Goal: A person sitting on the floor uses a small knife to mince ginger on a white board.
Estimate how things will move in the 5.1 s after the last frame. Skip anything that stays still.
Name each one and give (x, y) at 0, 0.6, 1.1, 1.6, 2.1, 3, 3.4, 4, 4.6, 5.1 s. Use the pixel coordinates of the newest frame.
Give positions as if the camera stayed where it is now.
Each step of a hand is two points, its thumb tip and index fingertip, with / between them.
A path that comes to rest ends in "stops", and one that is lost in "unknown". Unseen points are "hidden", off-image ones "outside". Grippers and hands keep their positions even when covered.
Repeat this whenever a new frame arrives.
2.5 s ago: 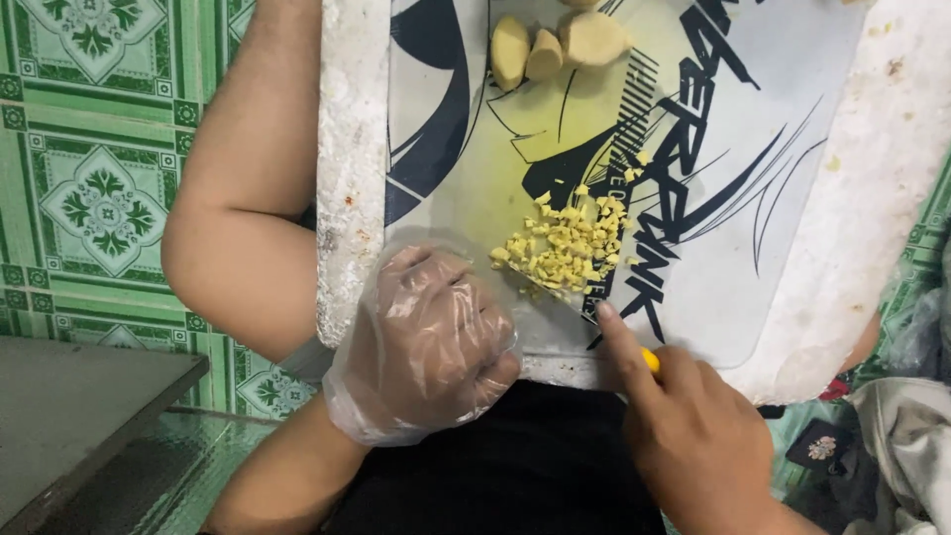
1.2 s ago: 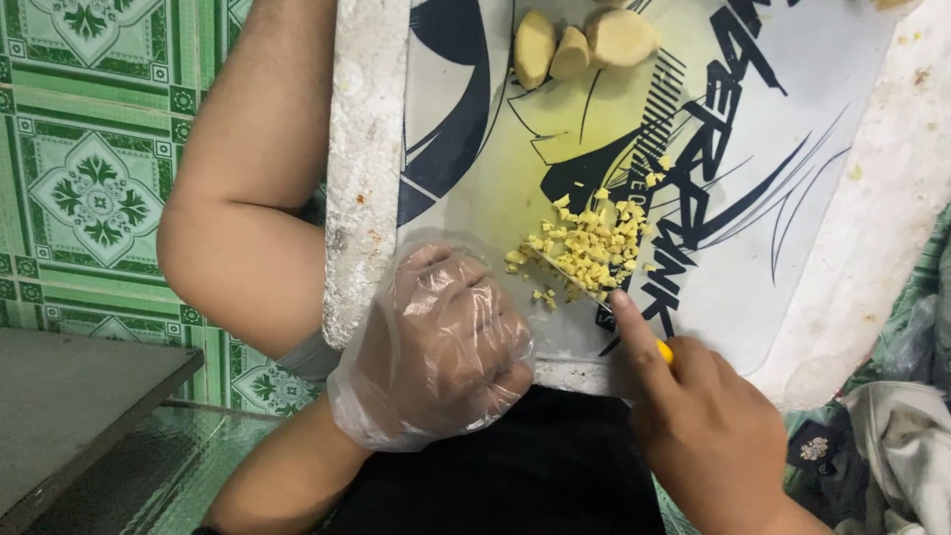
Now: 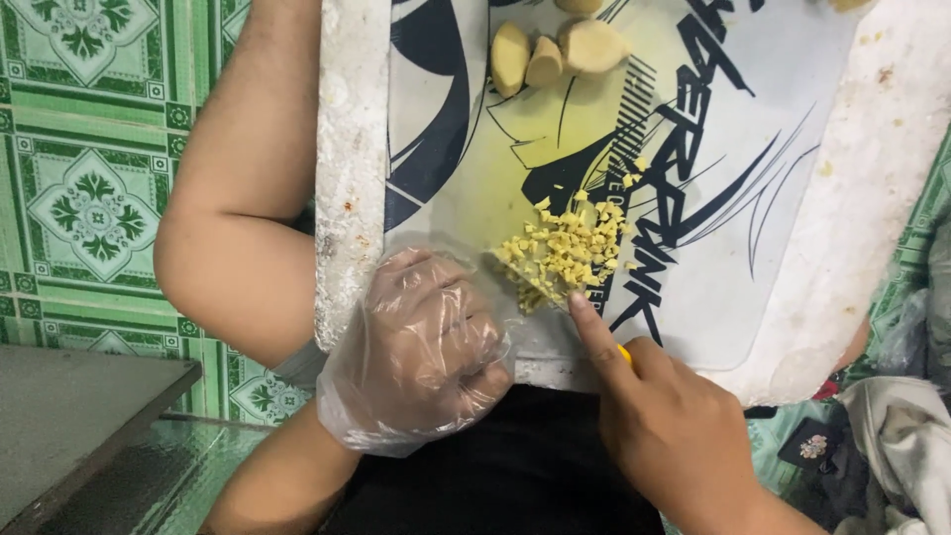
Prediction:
small knife with yellow handle: (571, 308) (576, 304) (574, 307) (581, 298) (608, 294) (597, 371) (629, 333) (578, 318) (703, 320) (728, 211)
pile of minced ginger: (569, 248) (569, 248) (569, 248) (571, 244) (584, 237) stops
left hand: (509, 349)/(492, 337) (509, 350)/(493, 337) (509, 354)/(493, 341) (506, 348)/(488, 337) (511, 353)/(495, 341) (496, 358)/(471, 333) (477, 355)/(464, 332) (466, 358)/(465, 329) (452, 372)/(442, 355) (453, 349)/(461, 326)
right hand: (616, 379)/(585, 297) (619, 369)/(591, 287) (628, 377)/(590, 297) (622, 375)/(593, 288) (639, 371)/(627, 280) (674, 433)/(624, 377) (672, 376)/(648, 326) (604, 347)/(590, 301) (730, 341)/(723, 324) (770, 229)/(741, 213)

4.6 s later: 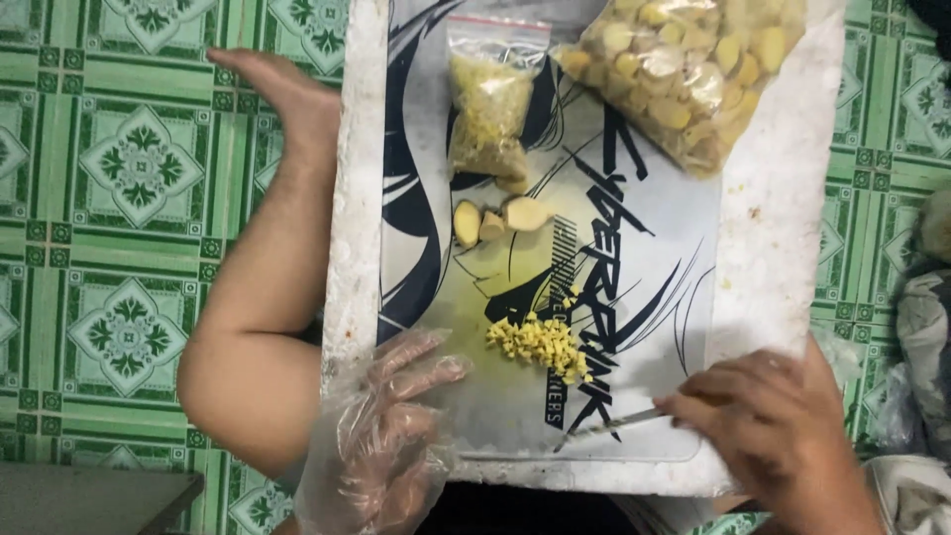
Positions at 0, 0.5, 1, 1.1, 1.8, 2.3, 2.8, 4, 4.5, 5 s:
small knife with yellow handle: (654, 413) (648, 323) (612, 348) (630, 327) (592, 312) (644, 360) (580, 389) (569, 384) (579, 413) (581, 395)
pile of minced ginger: (541, 345) (541, 345) (512, 341) (513, 339) (520, 354) (520, 354) (520, 354) (520, 354) hidden hidden
left hand: (440, 457)/(432, 443) (441, 439)/(446, 419) (477, 430)/(478, 394) (440, 413)/(439, 376) (462, 437)/(453, 426) (474, 415)/(467, 389) (493, 443)/(488, 406) (489, 458)/(483, 436) (582, 417)/(561, 403) (612, 327)/(620, 316)
right hand: (679, 431)/(670, 415) (681, 335)/(655, 325) (645, 384)/(628, 339) (653, 372)/(643, 326) (623, 338)/(599, 295) (648, 406)/(673, 355) (596, 464)/(591, 381) (591, 455)/(588, 390) (596, 448)/(610, 415) (594, 425)/(609, 399)

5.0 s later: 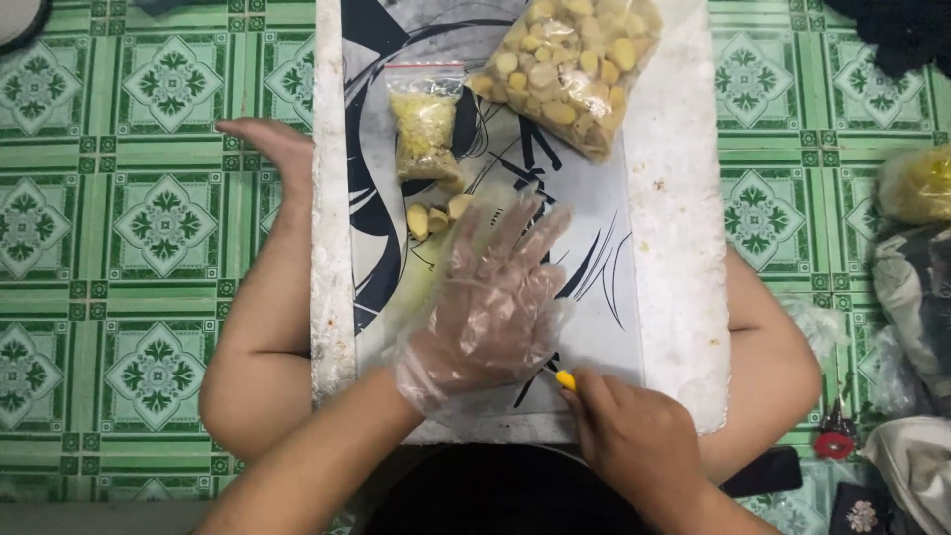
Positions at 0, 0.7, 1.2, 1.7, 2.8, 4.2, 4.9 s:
small knife with yellow handle: (556, 372) (558, 351) (570, 336) (560, 365) (578, 327) (603, 337) (596, 328)
left hand: (550, 291)/(556, 281) (548, 267)/(574, 228) (553, 268)/(561, 229) (528, 256)/(560, 230) (584, 263)/(622, 210) (409, 326)/(414, 317) (413, 325)/(432, 300)
right hand: (571, 397)/(581, 371) (581, 377)/(593, 356) (591, 358)/(606, 343) (585, 391)/(592, 363) (599, 352)/(609, 334) (621, 362)/(636, 357) (622, 357)/(626, 330)

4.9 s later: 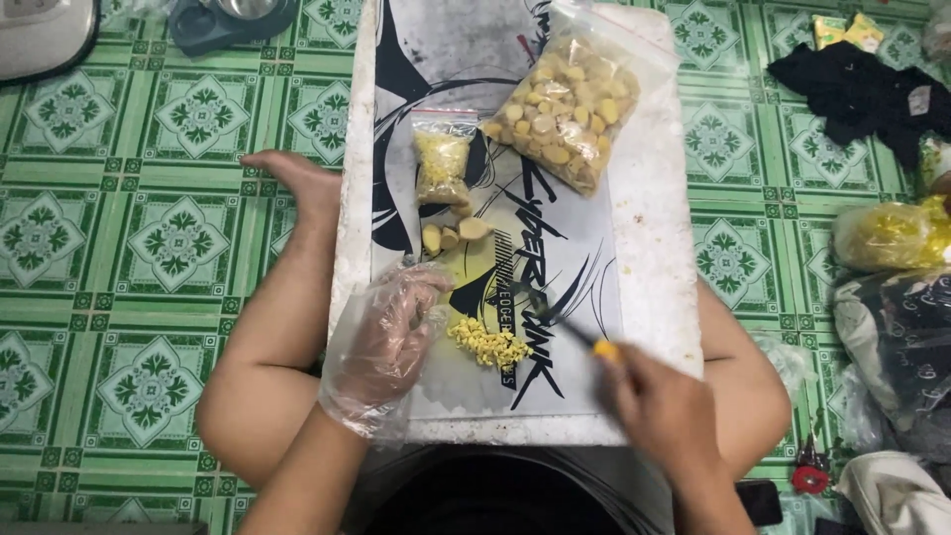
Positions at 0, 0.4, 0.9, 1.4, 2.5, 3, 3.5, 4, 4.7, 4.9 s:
small knife with yellow handle: (588, 340) (567, 342) (583, 344) (580, 348) (579, 326) (523, 282) (515, 294) (478, 309) (516, 416) (483, 435)
left hand: (431, 314)/(449, 292) (453, 332)/(483, 318) (491, 374)/(515, 351) (459, 337)/(472, 321) (436, 334)/(443, 310) (415, 321)/(431, 317) (415, 313)/(427, 299) (409, 311)/(412, 303) (244, 162)/(256, 156) (246, 168)/(258, 159)
right hand: (613, 366)/(616, 343) (590, 364)/(588, 351) (616, 367)/(599, 361) (610, 368)/(615, 342) (608, 351)/(606, 334) (547, 279)/(548, 270) (535, 282)/(532, 274) (493, 295)/(490, 287) (560, 446)/(542, 400) (525, 464)/(507, 427)

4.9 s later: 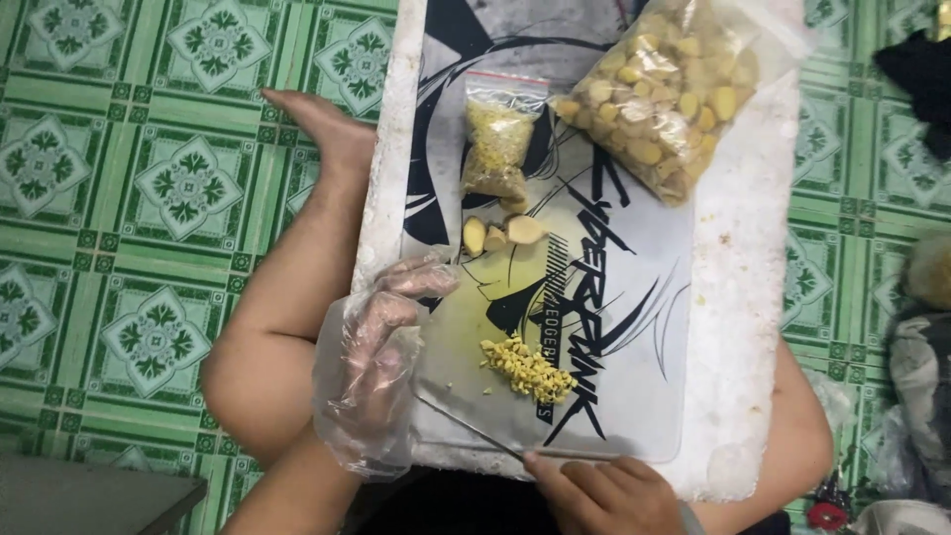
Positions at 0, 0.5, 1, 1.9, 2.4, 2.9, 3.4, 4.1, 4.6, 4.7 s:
small knife with yellow handle: (508, 450) (547, 447) (581, 315) (573, 314) (570, 327) (569, 322) (569, 321) (567, 317) (564, 311) (564, 308)
left hand: (265, 103)/(279, 88) (253, 105)/(283, 89) (244, 114)/(277, 98) (258, 111)/(269, 86) (258, 96)/(268, 71) (267, 117)/(277, 85) (266, 107)/(257, 91) (277, 108)/(274, 80) (330, 83)/(267, 86) (295, 106)/(281, 76)
right hand: (549, 487)/(536, 449) (580, 482)/(575, 451) (622, 305)/(610, 288) (607, 295)/(599, 292) (585, 303)/(593, 296) (574, 323)/(593, 296) (577, 324)/(595, 301) (572, 317)/(593, 293) (570, 312)/(592, 287) (570, 306)/(592, 282)

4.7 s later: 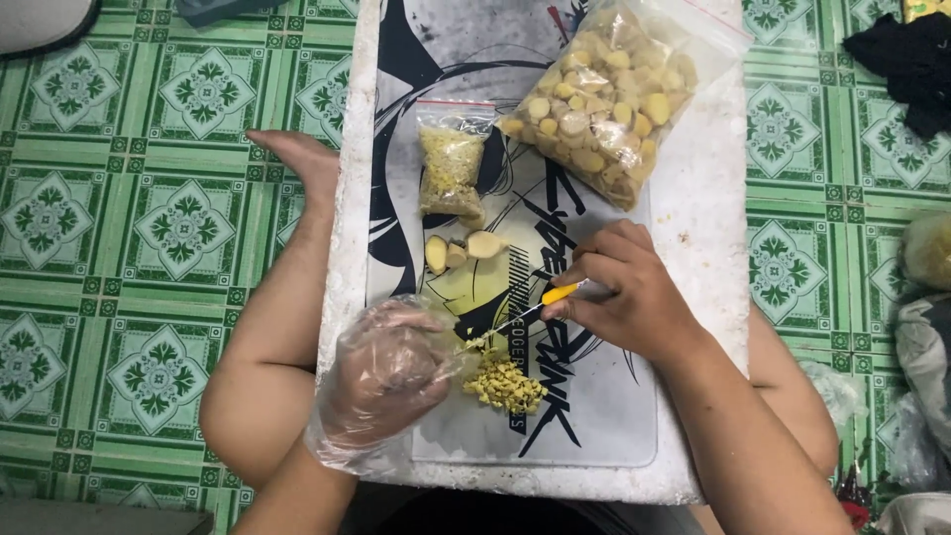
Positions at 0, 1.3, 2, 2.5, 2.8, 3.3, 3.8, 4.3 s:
small knife with yellow handle: (532, 309) (532, 306) (551, 309) (551, 292) (537, 322) (536, 307) (537, 287) (534, 287)
left hand: (284, 146)/(270, 120) (258, 148)/(251, 130) (256, 145)/(249, 126) (251, 147)/(245, 134) (255, 145)/(246, 133) (249, 147)/(242, 139) (255, 147)/(244, 134) (254, 143)/(245, 129)
right hand: (537, 308)/(556, 283) (539, 305)/(562, 285) (567, 310)/(580, 292) (566, 293)/(580, 273) (550, 316)/(563, 297) (547, 301)/(565, 283) (550, 283)/(565, 265) (549, 279)/(562, 264)

